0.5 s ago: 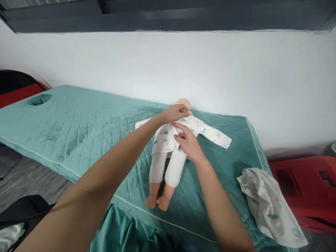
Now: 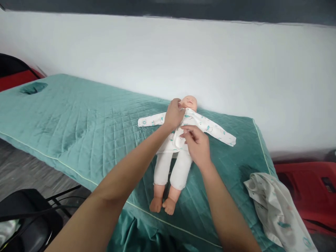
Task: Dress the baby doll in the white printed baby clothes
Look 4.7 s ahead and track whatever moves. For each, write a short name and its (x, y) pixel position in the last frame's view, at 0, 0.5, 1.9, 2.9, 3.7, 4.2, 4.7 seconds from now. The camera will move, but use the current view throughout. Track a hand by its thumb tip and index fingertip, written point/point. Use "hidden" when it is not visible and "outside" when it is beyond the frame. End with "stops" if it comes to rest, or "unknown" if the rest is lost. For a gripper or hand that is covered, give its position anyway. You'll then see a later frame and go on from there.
white printed baby shirt: (182, 127) (177, 131) (180, 137) (184, 133) (183, 133) (182, 135) (180, 134)
left hand: (181, 110)/(181, 102) (157, 145)/(160, 139) (154, 154)/(155, 154) (141, 126)/(140, 116) (141, 124)/(141, 116) (140, 127)/(141, 118) (168, 154)/(170, 142)
right hand: (186, 131)/(180, 129) (181, 136)/(183, 122) (202, 162)/(205, 154) unknown

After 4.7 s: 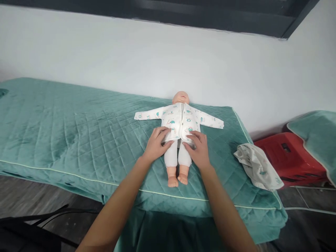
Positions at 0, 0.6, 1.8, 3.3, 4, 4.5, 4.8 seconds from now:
white printed baby pants: (258, 166) (258, 166) (258, 166) (258, 166) (258, 166) (251, 178) hidden
left hand: (172, 141)/(172, 130) (149, 126)/(150, 130) (160, 136)/(158, 132) (154, 162)/(157, 159) (184, 184)/(189, 179) (181, 187)/(187, 175) outside
right hand: (185, 143)/(186, 138) (209, 134)/(210, 141) (202, 143)/(202, 140) (266, 181)/(262, 173) (257, 159)/(247, 149) (254, 174)/(247, 172) (263, 196)/(236, 176)

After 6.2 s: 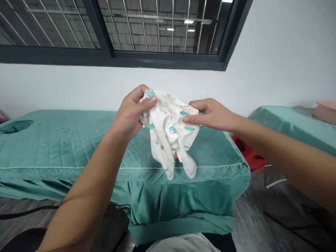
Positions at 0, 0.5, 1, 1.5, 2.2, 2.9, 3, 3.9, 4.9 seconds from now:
white printed baby pants: (171, 130) (170, 134) (170, 138) (175, 140) (180, 160) (180, 156) (180, 153) (179, 135) (170, 129)
left hand: (160, 101)/(155, 103) (170, 121)/(172, 123) (174, 133)/(175, 132) (178, 140)/(180, 139) (182, 151)/(182, 151) (185, 148)/(184, 150) unknown
right hand: (181, 119)/(193, 120) (171, 127)/(176, 130) (177, 125)/(174, 128) (182, 129)/(179, 131) (183, 153)/(183, 155) (189, 150)/(188, 149) (191, 149)/(189, 147) (188, 131)/(187, 132) (179, 133)/(178, 127)

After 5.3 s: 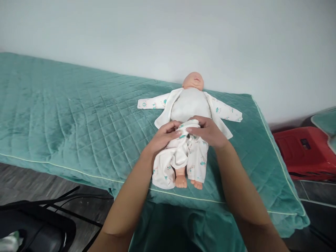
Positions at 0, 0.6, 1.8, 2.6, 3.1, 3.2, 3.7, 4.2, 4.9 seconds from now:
white printed baby pants: (181, 153) (180, 152) (186, 148) (184, 151) (190, 165) (191, 167) (183, 170) (184, 167) (186, 164)
baby doll: (190, 117) (190, 117) (190, 117) (190, 117) (190, 117) (190, 117) (190, 124) (191, 124) (192, 128)
left hand: (185, 133)/(183, 131) (181, 128)/(174, 129) (182, 138)/(185, 135) (179, 142)/(181, 133) (199, 187)/(197, 175) (200, 194)/(198, 180) (180, 200)/(174, 191) (178, 188)/(171, 188) (172, 162)/(168, 162)
right hand: (186, 130)/(190, 130) (181, 143)/(182, 133) unknown

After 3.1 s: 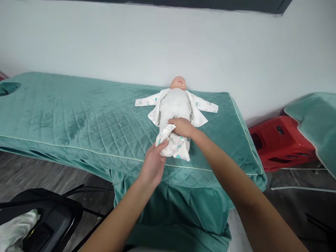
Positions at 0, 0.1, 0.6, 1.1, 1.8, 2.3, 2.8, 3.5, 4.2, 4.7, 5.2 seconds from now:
white printed baby pants: (174, 143) (175, 144) (169, 149) (171, 147) (171, 144) (170, 136) (170, 132) stops
left hand: (168, 140)/(170, 137) (169, 144)/(170, 140) (161, 156)/(158, 156) (160, 151)/(157, 156) (156, 135)/(155, 138) (157, 121)/(159, 119) (159, 115)/(162, 113) (151, 107)/(153, 107) (142, 104)/(140, 106) (142, 110)/(142, 108) (144, 109)/(145, 106)
right hand: (169, 129)/(168, 129) (170, 131)/(169, 131) (170, 136)/(170, 134) (169, 137)/(170, 134) (169, 132)/(171, 131) (168, 129)/(169, 128) (171, 121)/(173, 121) (177, 115)/(179, 111) (192, 111)/(195, 111) (207, 112)/(209, 112) (197, 100)/(198, 98)

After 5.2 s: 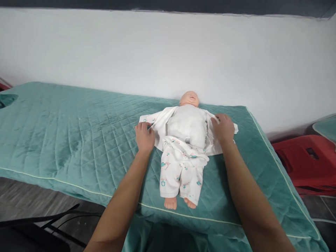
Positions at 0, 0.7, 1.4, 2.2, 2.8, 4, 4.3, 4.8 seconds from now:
white printed baby pants: (182, 168) (182, 168) (182, 168) (182, 168) (182, 170) (184, 161) stops
left hand: (150, 130)/(152, 126) (150, 128)/(152, 126) (166, 132)/(165, 125) (161, 133)/(163, 128) (174, 146)/(175, 142) (168, 130)/(167, 131) (169, 130)/(168, 131) (173, 138)/(170, 136)
right hand: (214, 119)/(215, 117) (211, 128)/(206, 114) (209, 131)/(208, 116) (208, 137)/(205, 122) (184, 144)/(188, 146) (208, 129)/(210, 135) (207, 126)/(210, 128) (204, 133)/(206, 135)

